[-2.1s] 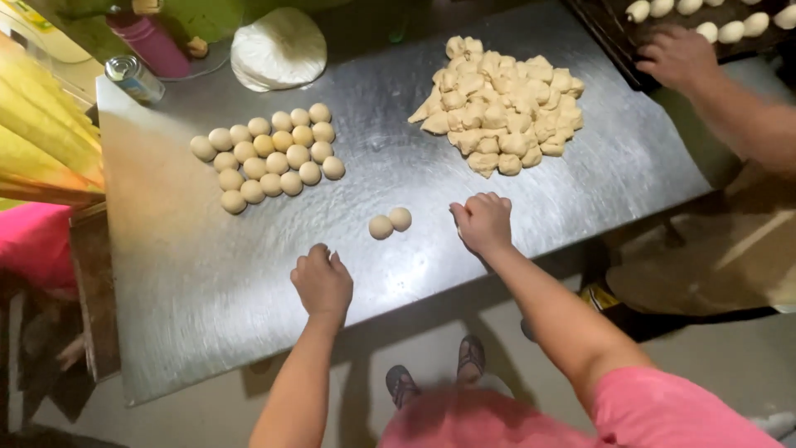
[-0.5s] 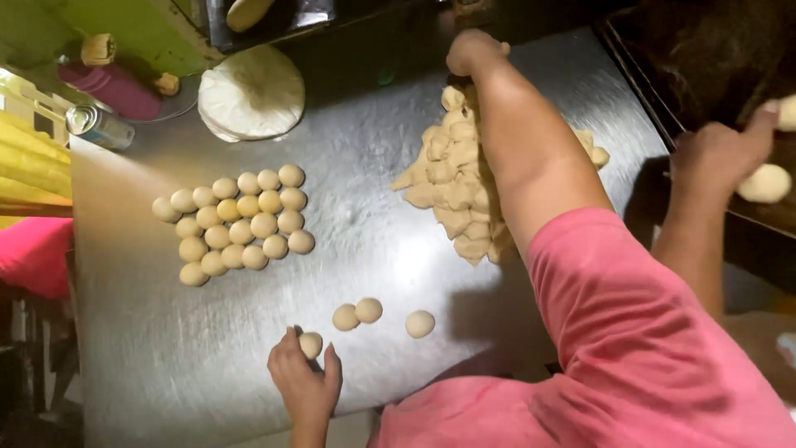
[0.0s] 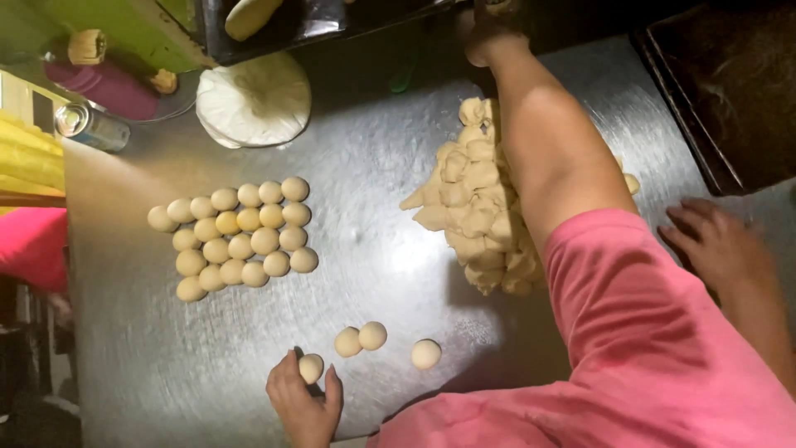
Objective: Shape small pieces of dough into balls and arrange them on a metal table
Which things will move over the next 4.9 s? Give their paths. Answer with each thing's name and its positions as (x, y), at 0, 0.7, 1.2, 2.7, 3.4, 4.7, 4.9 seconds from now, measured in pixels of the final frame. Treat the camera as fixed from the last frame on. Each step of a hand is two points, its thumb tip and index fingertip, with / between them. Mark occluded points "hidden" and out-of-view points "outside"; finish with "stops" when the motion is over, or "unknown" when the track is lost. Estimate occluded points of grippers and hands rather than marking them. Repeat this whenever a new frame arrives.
dough ball: (311, 367) (305, 387) (317, 352) (330, 351) (322, 361) (154, 254) (154, 254)
dough ball: (348, 341) (348, 341) (348, 341) (348, 341) (349, 346) (154, 278) (156, 278)
dough ball: (372, 335) (372, 335) (372, 335) (372, 335) (371, 338) (309, 386) (244, 372)
dough ball: (425, 353) (420, 366) (398, 325) (397, 335) (391, 336) (303, 410) (236, 394)
left hand: (331, 370)/(292, 351) (322, 392)/(281, 379) (324, 364)/(313, 344) (347, 390)/(311, 354) (350, 381)/(316, 341) (147, 310)/(113, 285) (206, 409)/(209, 357)
right hand: (470, 37)/(479, 3) (405, 406)/(407, 361) (396, 354)/(389, 326) (477, 47)/outside (383, 356)/(373, 321) (284, 409)/(292, 377) (228, 396)/(233, 359)

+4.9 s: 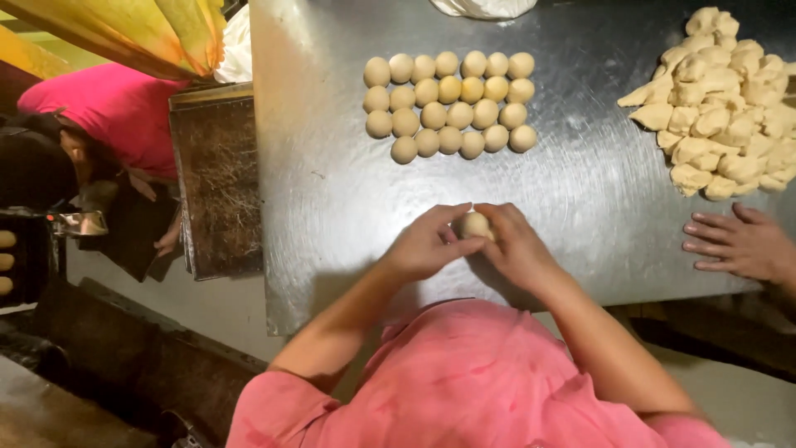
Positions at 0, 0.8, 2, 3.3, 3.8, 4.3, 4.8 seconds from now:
dough ball: (473, 225) (381, 152) stops
dough ball: (489, 236) (380, 181) (390, 180) stops
left hand: (475, 240)/(460, 200) (360, 145)/(354, 126) (722, 114)/(710, 115) unknown
right hand: (472, 241)/(480, 206) (377, 195)/(382, 171) outside (641, 270)/(667, 259) (658, 258)/(660, 245) (658, 261)/(652, 257) (651, 253)/(661, 258)

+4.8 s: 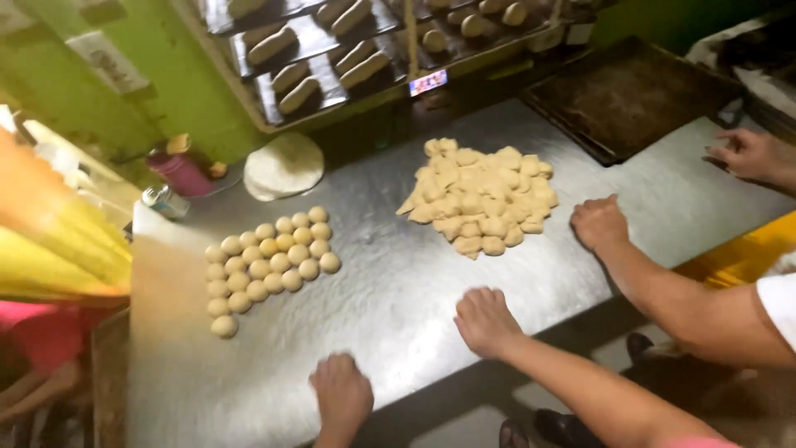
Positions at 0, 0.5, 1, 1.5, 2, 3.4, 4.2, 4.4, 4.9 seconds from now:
dough ball: hidden hidden hidden hidden hidden (291, 331) (239, 324) stops
dough ball: hidden hidden hidden hidden hidden (359, 303) (259, 313) stops
left hand: (356, 372)/(354, 372) (347, 353)/(346, 357) (350, 352)/(353, 350) (355, 325)/(348, 331) (361, 315)/(350, 321) (291, 332)/(286, 318) (333, 300)/(321, 281) (418, 250)/(413, 232) (457, 214)/(461, 202)
right hand: (456, 316)/(467, 318) (438, 299)/(446, 297) (429, 291)/(445, 294) (425, 286)/(442, 300) (421, 273)/(439, 278) (353, 312)/(348, 287) (425, 293)/(413, 290) (580, 266)/(570, 265) (585, 290)/(575, 287)

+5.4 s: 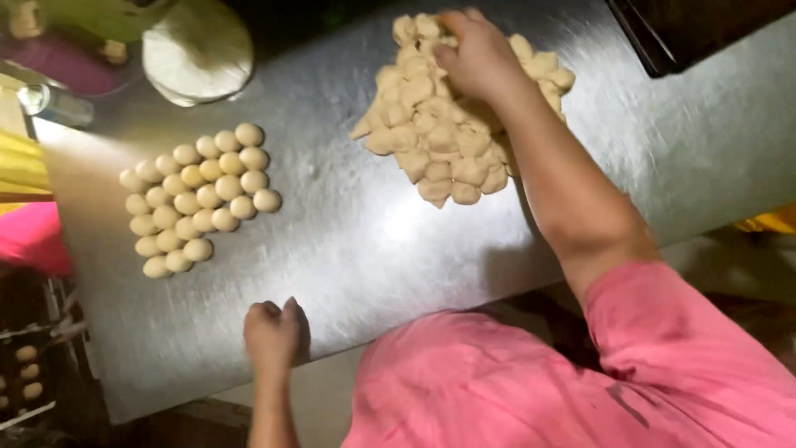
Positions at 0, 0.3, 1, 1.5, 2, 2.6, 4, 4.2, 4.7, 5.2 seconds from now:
dough ball: (446, 45) (429, 57) hidden hidden hidden hidden hidden hidden hidden hidden
left hand: (285, 301)/(277, 313) (284, 283)/(273, 297) (295, 340)/(285, 340) (288, 333)/(279, 330) (288, 325)/(280, 325) (275, 337)/(276, 340) (277, 297)/(275, 309) (273, 315)/(266, 326) (284, 300)/(282, 311) (303, 290)/(300, 292)
right hand: (445, 91)/(436, 67) (418, 75)/(427, 65) (344, 287)/(365, 281) (360, 292)/(380, 287) (368, 280)/(382, 278) (390, 291)/(403, 291) (361, 259)/(380, 260) (388, 278)/(398, 281) (355, 270)/(368, 268) (330, 282)/(334, 270)

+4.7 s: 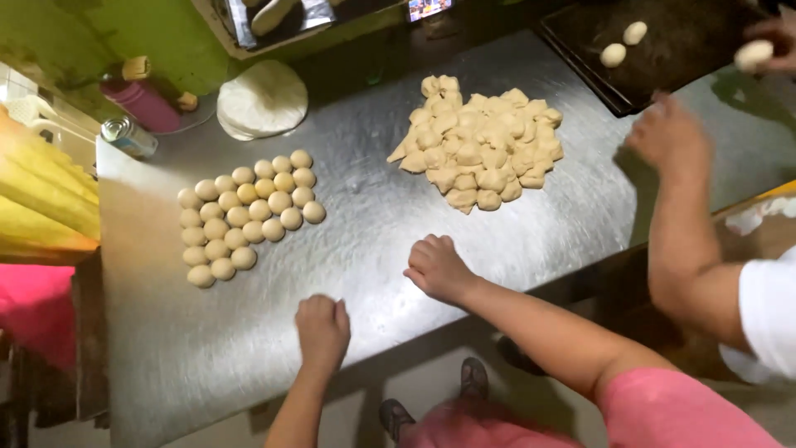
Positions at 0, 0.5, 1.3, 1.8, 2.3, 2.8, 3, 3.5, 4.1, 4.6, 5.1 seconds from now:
dough ball: hidden hidden (279, 259) (264, 261) (253, 264) stops
dough ball: hidden hidden (309, 249) (277, 256) stops
dough piece: hidden hidden hidden hidden (462, 129) (505, 259) (485, 274) hidden hidden hidden hidden
left hand: (335, 297)/(332, 308) (351, 290)/(348, 292) (282, 270)/(271, 254) (275, 273)/(252, 234) (418, 169)/(410, 143) (454, 128)/(444, 124) (415, 104)/(415, 96) (320, 331)/(299, 336) (328, 299)/(306, 310) (313, 312)/(298, 323) (310, 300)/(300, 309)
right hand: (403, 265)/(414, 264) (382, 275)/(385, 264) (306, 260)/(309, 237) (341, 209)/(348, 193) (469, 137)/(474, 131) (520, 248)/(504, 238) (489, 275)/(477, 264) (408, 250)/(423, 246) (414, 251)/(424, 248) (426, 249)/(431, 250) (410, 240)/(423, 240)

